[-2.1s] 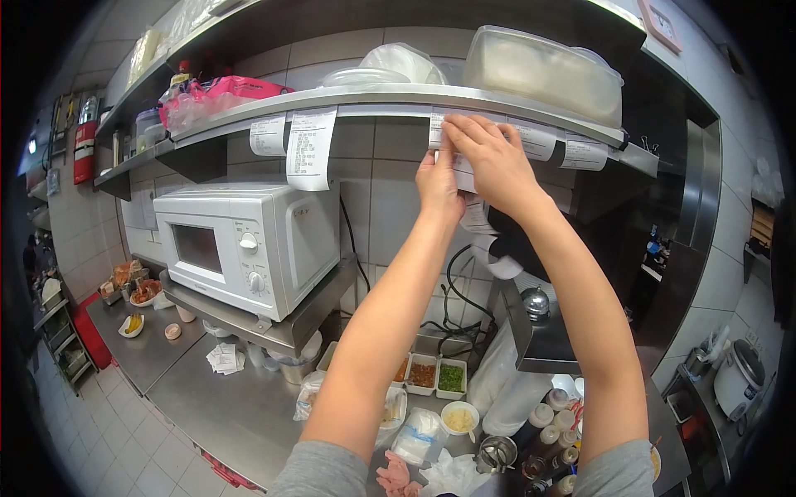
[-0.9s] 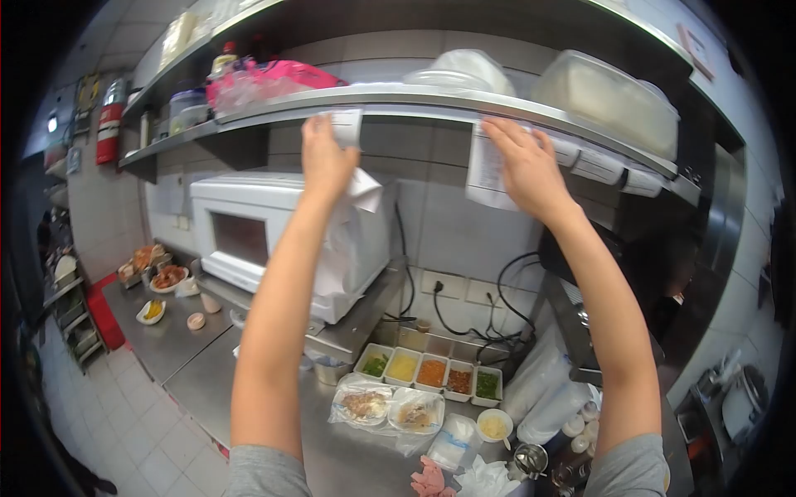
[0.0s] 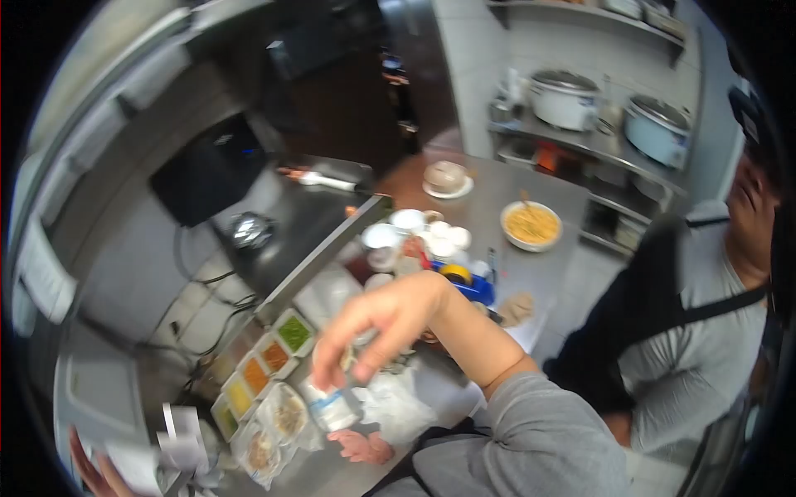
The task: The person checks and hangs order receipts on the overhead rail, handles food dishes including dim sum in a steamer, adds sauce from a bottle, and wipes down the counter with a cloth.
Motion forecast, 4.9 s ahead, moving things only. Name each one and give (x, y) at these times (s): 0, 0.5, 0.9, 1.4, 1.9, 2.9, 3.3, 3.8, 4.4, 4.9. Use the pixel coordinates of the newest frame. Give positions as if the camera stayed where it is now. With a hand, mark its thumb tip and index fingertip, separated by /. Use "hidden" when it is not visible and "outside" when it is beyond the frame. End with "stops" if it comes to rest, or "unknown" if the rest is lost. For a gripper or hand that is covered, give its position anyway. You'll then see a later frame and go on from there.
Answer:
bunch of order receipts: (168, 454) (217, 483) outside (309, 482) outside outside outside outside outside outside
square white dish of fried food: hidden hidden outside outside outside outside (304, 490) (305, 484) (308, 483) (316, 477)
round white bowl of fried rice: (531, 225) (533, 220) (534, 219) (511, 241) (525, 253) (511, 232) stops

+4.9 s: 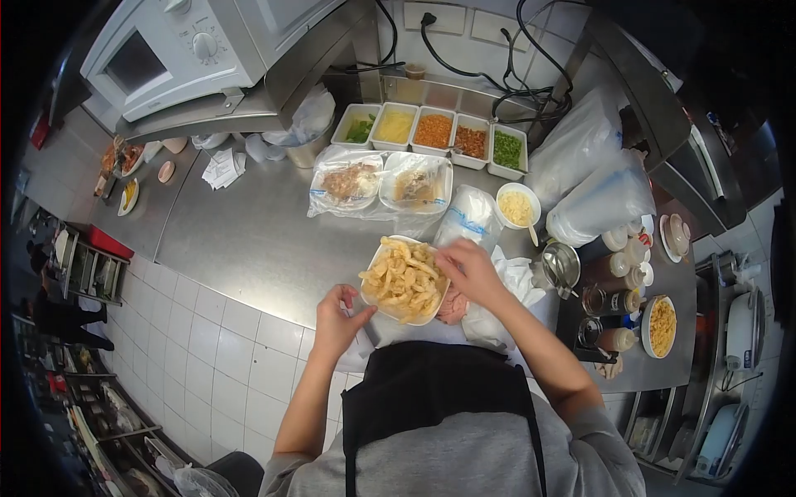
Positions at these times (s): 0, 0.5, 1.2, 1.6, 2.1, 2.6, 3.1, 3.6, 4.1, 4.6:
bunch of order receipts: (362, 349) (364, 343) (367, 340) (342, 335) (287, 301) (373, 283) (479, 294) (466, 338) (399, 372) (328, 401)
square white dish of fried food: (404, 280) (395, 282) (406, 279) (402, 278) (424, 294) (663, 368) (673, 367) (690, 338) hidden hidden
left hand: (374, 310)/(357, 297) (378, 318)/(365, 301) (367, 317)/(355, 309) (346, 307)/(332, 298) (275, 244)/(262, 240) (344, 215)/(335, 212) (456, 246)/(443, 237) (451, 264)/(439, 259) (402, 252)/(383, 244) (315, 334)/(302, 328)
right hand: (438, 264)/(437, 258) (401, 282)/(393, 273) (461, 285)/(456, 281) (439, 276)/(432, 270) (468, 306)/(463, 299) (670, 394)/(665, 390) (668, 384)/(665, 385) (693, 354)/(691, 350) unknown

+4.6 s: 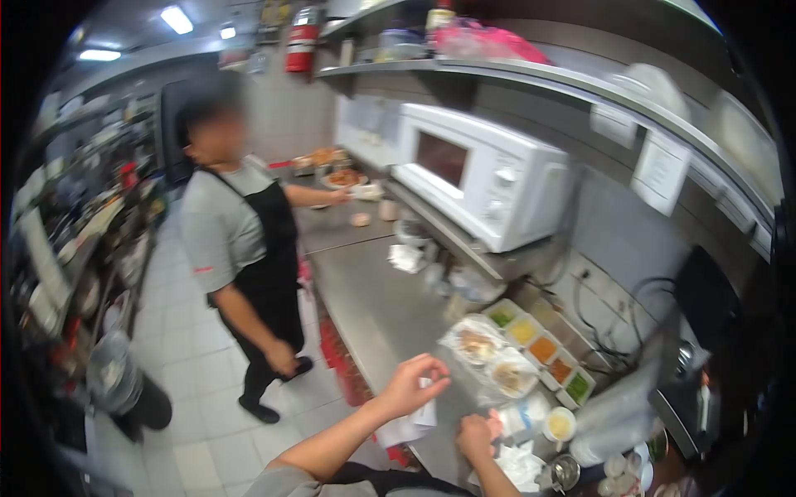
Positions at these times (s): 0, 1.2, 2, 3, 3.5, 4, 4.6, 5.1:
bunch of order receipts: (408, 420) (461, 425) (455, 381) (347, 372) (329, 391) outside outside hidden
left hand: (445, 380)/(443, 372) (420, 399)/(465, 416) (451, 379)/(458, 363) (352, 369)/(360, 363) (338, 399)/(340, 385) (236, 479)/(278, 464) outside unknown
right hand: (463, 430)/(464, 427) (463, 437)/(453, 425) (460, 392)/(475, 362) (554, 117)/(549, 99) (405, 334)/(407, 310) outside/(310, 494) outside unknown

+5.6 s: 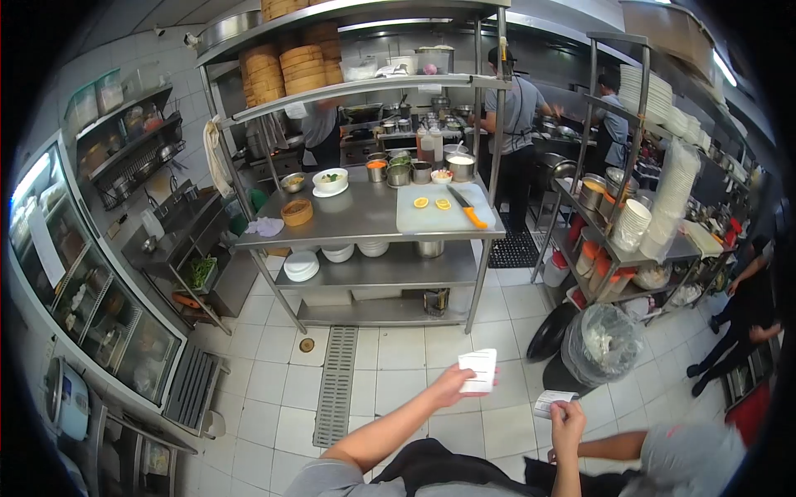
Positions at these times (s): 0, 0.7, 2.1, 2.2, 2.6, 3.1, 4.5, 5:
bunch of order receipts: (553, 404) (568, 340) (659, 307) (671, 311) (694, 310) (716, 309) hidden (727, 180)
short order receipt: (476, 370) (458, 98) hidden hidden hidden hidden hidden hidden
left hand: (476, 373)/(487, 359) (455, 109)/(456, 93) (666, 296)/(672, 311) (678, 301)/(684, 315) (698, 303)/(702, 309) (721, 308)/(721, 307) unknown
right hand: (553, 408)/(555, 407) (571, 337)/(571, 339) (655, 323)/(657, 312) (668, 327)/(671, 317) (694, 342)/(697, 333) (637, 473)/(632, 477) unknown

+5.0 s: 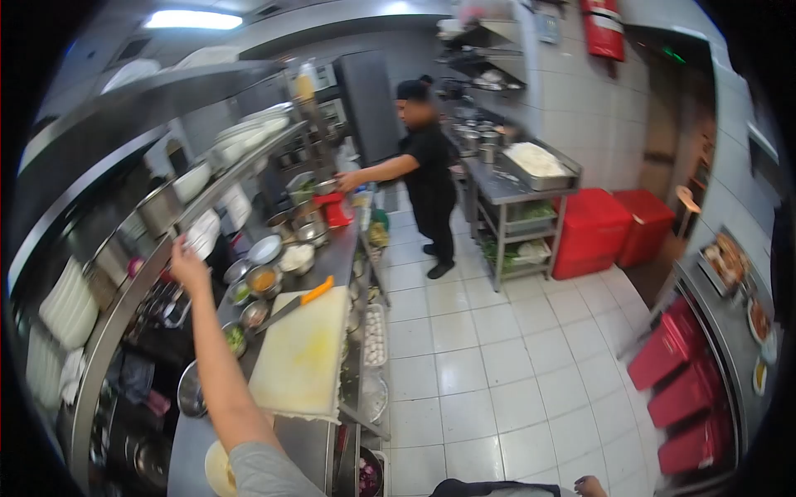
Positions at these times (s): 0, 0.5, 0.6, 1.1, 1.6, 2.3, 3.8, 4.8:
left hand: (188, 251)/(181, 236) (428, 344)/(422, 340) (590, 409)/(587, 398) unknown
right hand: (576, 488)/(574, 485) outside outside unknown

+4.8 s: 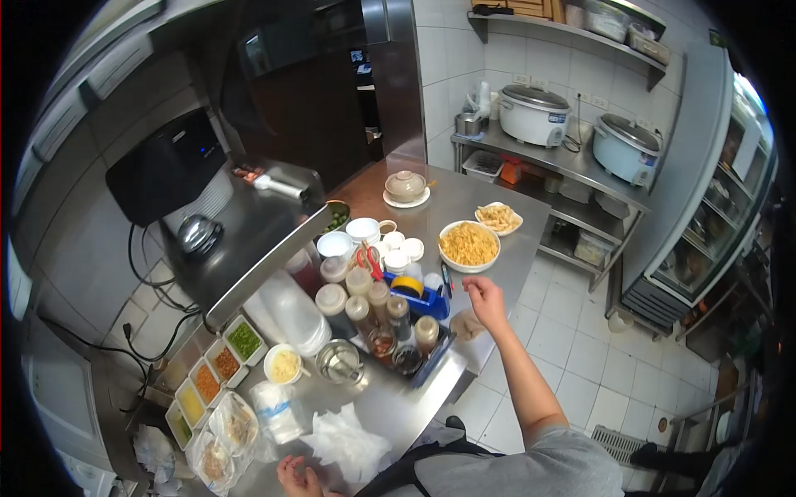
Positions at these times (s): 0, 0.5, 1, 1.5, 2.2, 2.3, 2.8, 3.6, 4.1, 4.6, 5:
pink cloth: (305, 479) (303, 490) (303, 490) (303, 490) (303, 490) (303, 490) (303, 490) (303, 490) outside (294, 489) (349, 439)
crumpled white cloth: (346, 444) (346, 444) (346, 444) (346, 444) (346, 444) (346, 444) (346, 444) (346, 444) (343, 432) (359, 421) (364, 410)
dark pen: (446, 278) (446, 278) (440, 276) (299, 188) hidden hidden hidden hidden hidden hidden hidden
left hand: (310, 467)/(302, 457) (348, 436)/(339, 426) (347, 417)/(337, 405) (341, 431)/(334, 421) (166, 411)/(159, 396) (138, 372)/(129, 355) (46, 143)/(63, 129) (219, 463)/(205, 453) outside (299, 482)/(271, 480) (367, 438)/(357, 419)
right hand: (470, 285)/(466, 283) (445, 283)/(440, 273) (450, 277)/(438, 272) (334, 195)/(317, 187) (178, 233)/(178, 225) (180, 232)/(180, 225) (176, 229)/(173, 217) (191, 344)/(166, 329) (317, 473)/(293, 456) (350, 426)/(333, 428) (361, 422)/(339, 423)

